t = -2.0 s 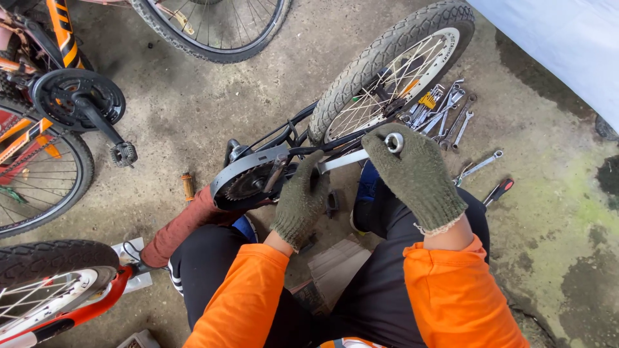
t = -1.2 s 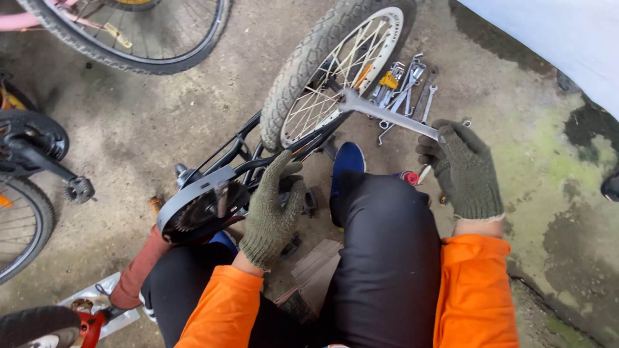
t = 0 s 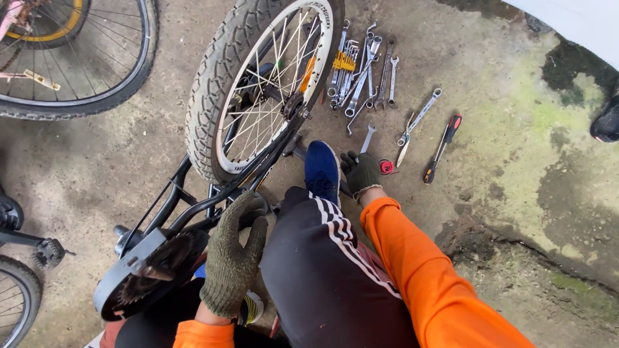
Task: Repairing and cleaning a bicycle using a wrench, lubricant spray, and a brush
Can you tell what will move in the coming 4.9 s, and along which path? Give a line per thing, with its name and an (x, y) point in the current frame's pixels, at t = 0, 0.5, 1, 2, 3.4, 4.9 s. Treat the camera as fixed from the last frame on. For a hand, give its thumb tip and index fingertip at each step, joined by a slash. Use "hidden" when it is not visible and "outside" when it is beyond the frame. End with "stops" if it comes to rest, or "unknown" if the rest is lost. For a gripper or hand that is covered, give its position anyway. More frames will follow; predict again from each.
large silver combination wrench: (366, 146) (360, 145) (355, 155) stops
blue WD-40 spray can: (381, 168) (381, 168) (376, 171) (293, 211) outside (43, 242)
red spray can cap: (387, 167) (387, 167) (378, 168) (336, 171) (63, 180) (94, 183)
thin red spray straw: hidden hidden hidden hidden (27, 178) (50, 191)
left hand: (263, 225)/(253, 196) (267, 226)/(260, 198) (272, 229)/(265, 201) (276, 270)/(250, 213) (67, 235)/outside (114, 229)/(51, 184)
right hand: (359, 157)/(353, 151) (354, 157)/(362, 153) (382, 172)/(384, 165) (323, 212)/(324, 173) (20, 170)/(19, 153) (37, 228)/(24, 196)

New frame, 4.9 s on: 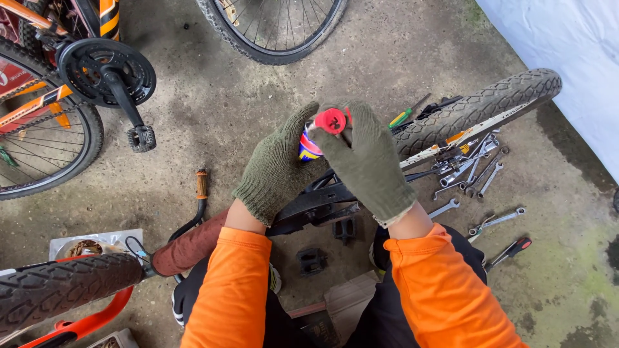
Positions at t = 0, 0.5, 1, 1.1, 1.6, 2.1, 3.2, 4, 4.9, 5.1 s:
blue WD-40 spray can: (309, 146) (296, 137) (293, 137) (294, 141) (303, 160) (304, 160) (317, 136) (313, 142) (295, 138) (295, 138)
red spray can cap: (331, 121) (346, 109) (335, 113) (333, 112) (336, 115) (338, 117) (280, 118) (290, 135) hidden hidden
thin red spray straw: (349, 117) hidden hidden hidden hidden hidden (343, 122) (336, 122) (335, 112) (321, 120)
left hand: (330, 163)/(314, 104) (323, 142)/(297, 93) (325, 143)/(296, 97) (323, 142)/(297, 98) (322, 147)/(307, 112) (326, 143)/(311, 112) (279, 118)/(278, 92) (323, 137)/(306, 100) (324, 139)/(289, 106) (326, 145)/(289, 108)
right hand: (314, 134)/(325, 108) (335, 123)/(344, 103) (325, 129)/(334, 113) (326, 124)/(326, 109) (324, 131)/(310, 107) (324, 136)/(319, 111) (315, 155)/(317, 116) (316, 144)/(307, 114) (340, 125)/(337, 113) (326, 130)/(325, 118)

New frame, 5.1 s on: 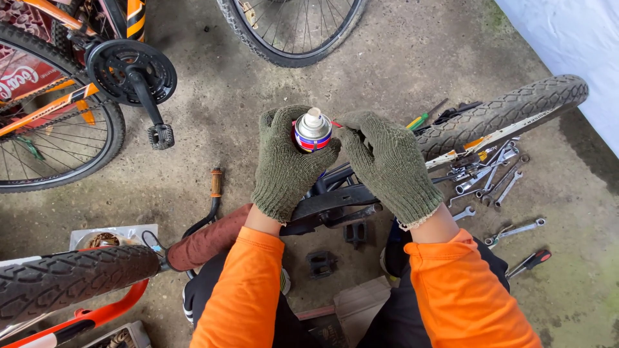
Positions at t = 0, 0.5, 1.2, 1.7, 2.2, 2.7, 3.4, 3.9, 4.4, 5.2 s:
thin red spray straw: (339, 125) (336, 128) (338, 128) (339, 127) (341, 130) (343, 131) (351, 135) (355, 142) stops
left hand: (343, 149)/(308, 112) (332, 152)/(314, 119) (331, 158)/(321, 114) (327, 153)/(315, 113) (324, 154)/(313, 112) (324, 156)/(315, 114) (325, 158)/(317, 114) stops
right hand: (344, 135)/(344, 122) (340, 140)/(339, 123) (336, 139)/(342, 126) (345, 140)/(339, 121) (344, 146)/(344, 129) (348, 142)/(350, 132) (343, 139)/(348, 130) (339, 144)/(346, 137) (341, 140)/(358, 146) (343, 142)/(348, 136)

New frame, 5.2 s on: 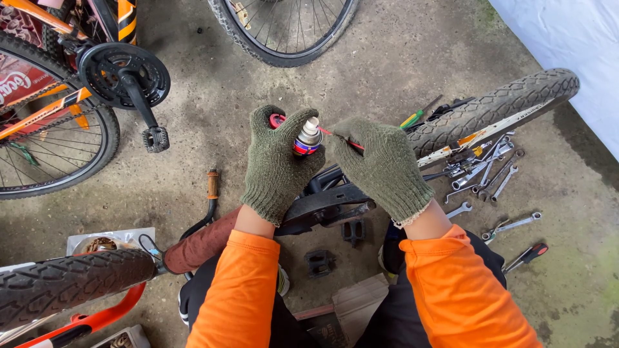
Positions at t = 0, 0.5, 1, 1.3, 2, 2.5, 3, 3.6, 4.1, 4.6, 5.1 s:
blue WD-40 spray can: (306, 145) (306, 146) (306, 147) (307, 146) (306, 145) (306, 146) (306, 144) (304, 145) (288, 135) (292, 137) (297, 140)
red spray can cap: (277, 120) (277, 120) (278, 120) (278, 120) (279, 120) (277, 121) (277, 120) (276, 119) (254, 114) (258, 117) (265, 118)
thin red spray straw: (346, 140) (345, 143) (345, 142) (345, 142) (346, 141) (345, 138) (344, 136) (342, 139) (327, 132) (328, 132) (334, 133)
left hand: (316, 158)/(310, 114) (316, 160)/(311, 115) (314, 160)/(312, 116) (315, 158)/(311, 114) (315, 159)/(310, 114) (314, 160)/(310, 114) (317, 158)/(309, 112) (313, 156)/(308, 112) (301, 142)/(286, 103) (304, 144)/(291, 105) (308, 151)/(297, 108)

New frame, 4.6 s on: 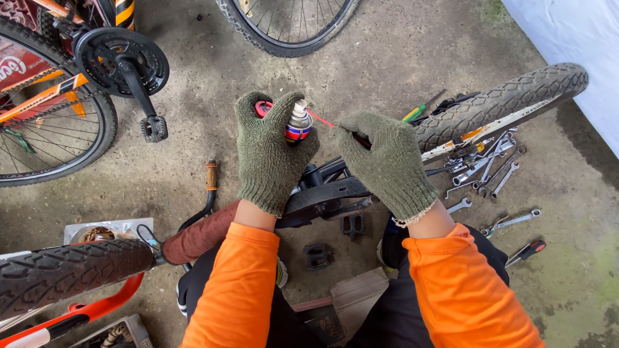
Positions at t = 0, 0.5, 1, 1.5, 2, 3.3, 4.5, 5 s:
blue WD-40 spray can: (298, 130) (303, 134) (302, 135) (294, 131) (298, 156) (454, 260) (454, 196) (449, 198)
red spray can cap: (263, 108) (270, 110) (269, 110) (257, 104) (304, 107) (599, 195) (446, 224) (446, 224)
thin red spray straw: (336, 127) (341, 127) (342, 124) (329, 126) (226, 112) (412, 297) (475, 183) (476, 186)
old white toothbrush: (489, 235) (489, 235) (489, 235) (489, 235) (489, 235) (489, 235) (477, 221) (471, 231)
left hand: (309, 138)/(298, 97) (314, 145)/(304, 101) (312, 145)/(302, 101) (313, 136)/(299, 92) (304, 122)/(291, 83) (445, 226)/(461, 179) (461, 204)/(453, 162) (457, 207)/(450, 165)
right hand: (343, 136)/(343, 126) (347, 134)/(348, 127) (345, 133)/(347, 128) (387, 95)/(348, 94) (333, 118)/(332, 93) (596, 197)/(617, 189) (462, 226)/(468, 223) (461, 238)/(465, 239)

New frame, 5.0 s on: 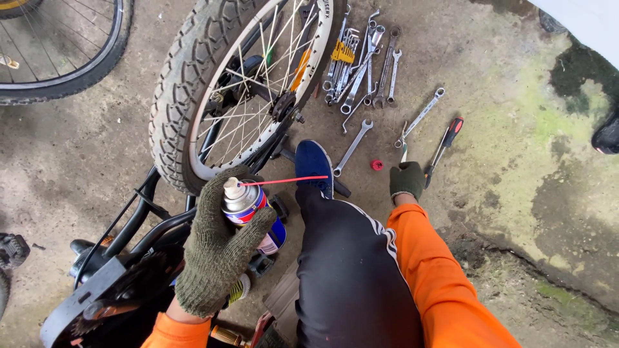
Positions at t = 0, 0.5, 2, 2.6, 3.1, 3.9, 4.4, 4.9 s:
blue WD-40 spray can: (256, 217) (243, 261) outside outside outside outside outside outside
thin red spray straw: (285, 181) (276, 202) outside outside outside outside outside outside
old white toothbrush: (404, 157) (416, 152) (243, 319) (237, 317) (243, 310) (248, 308) stops
left hand: (270, 221)/(241, 176) (256, 258)/(201, 197) outside outside outside outside outside outside
right hand: (396, 170)/(402, 168) (417, 172)/(410, 156) outside outside outside outside outside outside

